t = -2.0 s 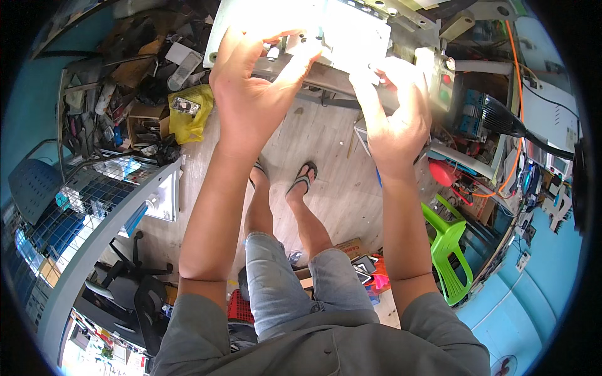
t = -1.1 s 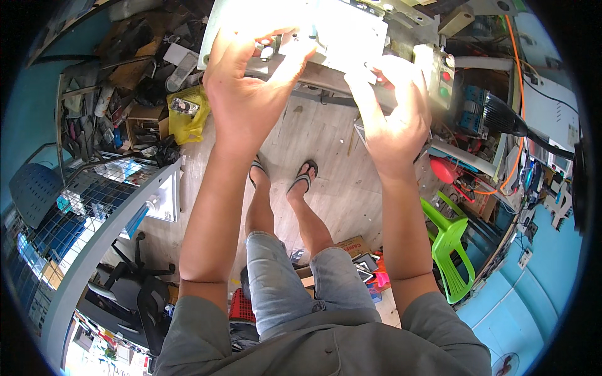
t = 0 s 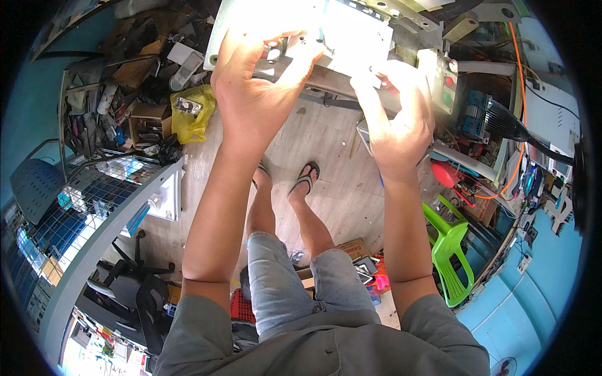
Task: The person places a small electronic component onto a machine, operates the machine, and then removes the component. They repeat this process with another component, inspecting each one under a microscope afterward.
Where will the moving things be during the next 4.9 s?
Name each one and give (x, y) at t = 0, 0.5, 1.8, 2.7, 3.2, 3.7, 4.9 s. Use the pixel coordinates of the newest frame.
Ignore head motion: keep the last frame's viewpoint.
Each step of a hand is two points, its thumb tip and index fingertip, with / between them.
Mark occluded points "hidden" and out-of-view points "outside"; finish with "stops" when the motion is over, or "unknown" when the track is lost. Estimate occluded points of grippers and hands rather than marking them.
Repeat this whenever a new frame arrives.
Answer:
left hand: (310, 57)/(287, 45) (308, 56)/(280, 52) (310, 58)/(287, 40) (309, 58)/(289, 38) (308, 56)/(289, 38) (307, 57)/(291, 37) (293, 71)/(258, 44)
right hand: (360, 83)/(379, 70) (365, 81)/(380, 70) (383, 52)/(385, 40) (384, 53)/(385, 42) (385, 49)/(387, 39) (383, 44)/(384, 36) (388, 54)/(389, 39)

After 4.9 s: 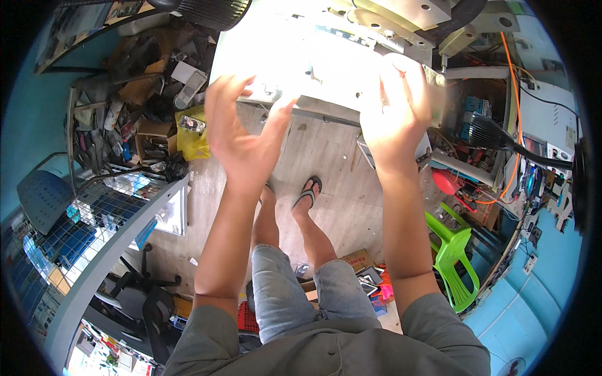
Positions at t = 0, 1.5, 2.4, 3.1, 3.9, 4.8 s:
black L-shaped flex cable with gold edge: (344, 36) outside hidden hidden hidden hidden
left hand: (288, 99)/(255, 76) outside unknown
right hand: (376, 77)/(376, 63) outside unknown

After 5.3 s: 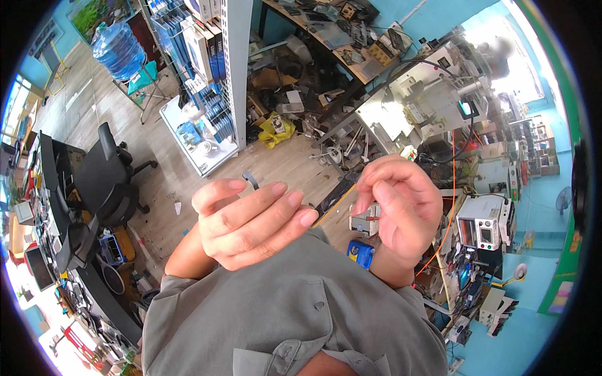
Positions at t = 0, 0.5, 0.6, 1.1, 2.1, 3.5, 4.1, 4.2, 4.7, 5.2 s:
black L-shaped flex cable with gold edge: (332, 197) (331, 199) (332, 199) (337, 204) (343, 203) (421, 336) (456, 300) (459, 290) (458, 267) (457, 268)
left hand: (293, 210)/(307, 212) (291, 212)/(308, 214) (291, 212)/(307, 213) (295, 215)/(309, 217) (301, 212)/(317, 216) (435, 327)/(430, 331) (452, 294)/(450, 291) (458, 284)/(457, 281) (460, 267)/(459, 263) (460, 267)/(460, 264)
right hand: (376, 186)/(371, 180) (369, 192)/(364, 189) (375, 190)/(371, 186) (361, 201)/(358, 198) (365, 201)/(365, 198) (421, 333)/(421, 326) (451, 307)/(449, 305) (454, 295)/(452, 293) (459, 269)/(457, 267) (458, 269)/(456, 266)

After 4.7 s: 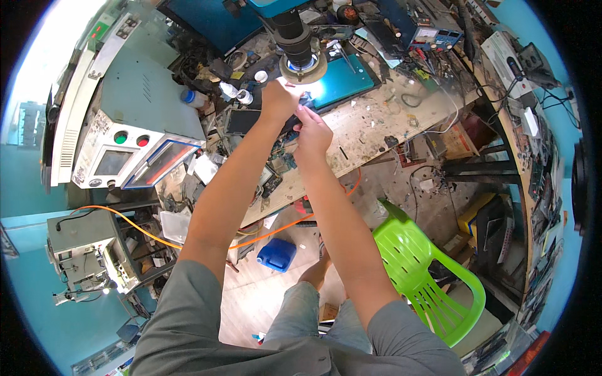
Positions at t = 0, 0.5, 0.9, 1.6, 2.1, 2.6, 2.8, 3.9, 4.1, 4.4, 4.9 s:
black L-shaped flex cable with gold edge: (303, 97) (304, 102) (301, 101) (300, 102) (298, 102) (297, 103) (297, 103) (298, 107) (308, 120) (305, 103) (334, 143)
left hand: (306, 89)/(298, 88) (303, 90)/(296, 90) (302, 92)/(296, 92) (302, 89)/(298, 89) (301, 90)/(297, 88) (300, 92)/(297, 91) (299, 93)/(296, 93) (295, 99)/(291, 96) (306, 110)/(297, 101) (307, 110)/(304, 101) (319, 167)/(315, 160)
right hand: (300, 106)/(299, 105) (300, 108)/(295, 107) (307, 113)/(304, 113) (316, 104)/(314, 115) (303, 110)/(302, 120) (304, 111)/(301, 116) (304, 111)/(302, 117) (317, 112)/(313, 120) (321, 119)/(318, 126) (346, 135)/(343, 139) (392, 220)/(387, 218)

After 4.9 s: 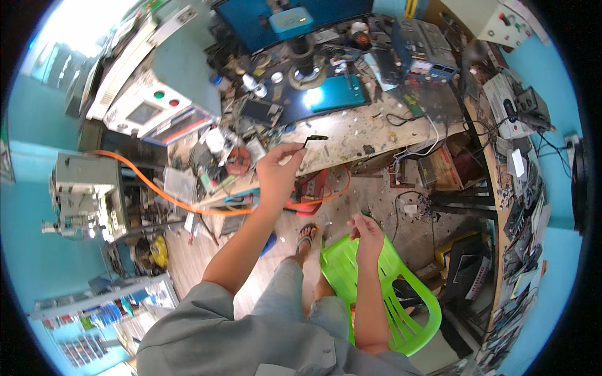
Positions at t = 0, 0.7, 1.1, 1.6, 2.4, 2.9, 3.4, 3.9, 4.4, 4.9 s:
black L-shaped flex cable with gold edge: (316, 137) (157, 278) (126, 300) (111, 263) (111, 218) stops
left hand: (300, 153)/(299, 147) (147, 300)/(146, 289) (119, 311)/(122, 310) (108, 277)/(103, 272) (108, 231)/(106, 228) stops
right hand: (357, 216)/(354, 215) (156, 285)/(157, 280) (121, 301)/(123, 300) (106, 264)/(109, 265) (108, 222)/(111, 219) stops

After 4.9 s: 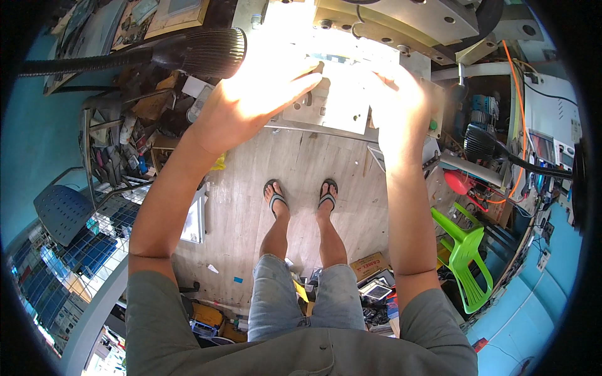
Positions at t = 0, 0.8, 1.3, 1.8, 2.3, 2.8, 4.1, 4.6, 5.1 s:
black L-shaped flex cable with gold edge: (335, 58) (336, 59) (336, 59) (336, 59) (336, 60) (349, 63) stops
left hand: (279, 88)/(309, 73) (272, 84)/(309, 68) (271, 82)/(313, 67) (271, 81)/(310, 66) (268, 84)/(302, 68) (255, 229)/(248, 215) (311, 262)/(274, 246) (314, 262)/(278, 247) (314, 265)/(278, 251)
right hand: (362, 74)/(368, 69) (366, 73)/(370, 67) (367, 74)/(371, 67) (367, 73)/(370, 68) (373, 73)/(375, 68) (467, 125)/(452, 126) outside outside (457, 2)/(441, 6)

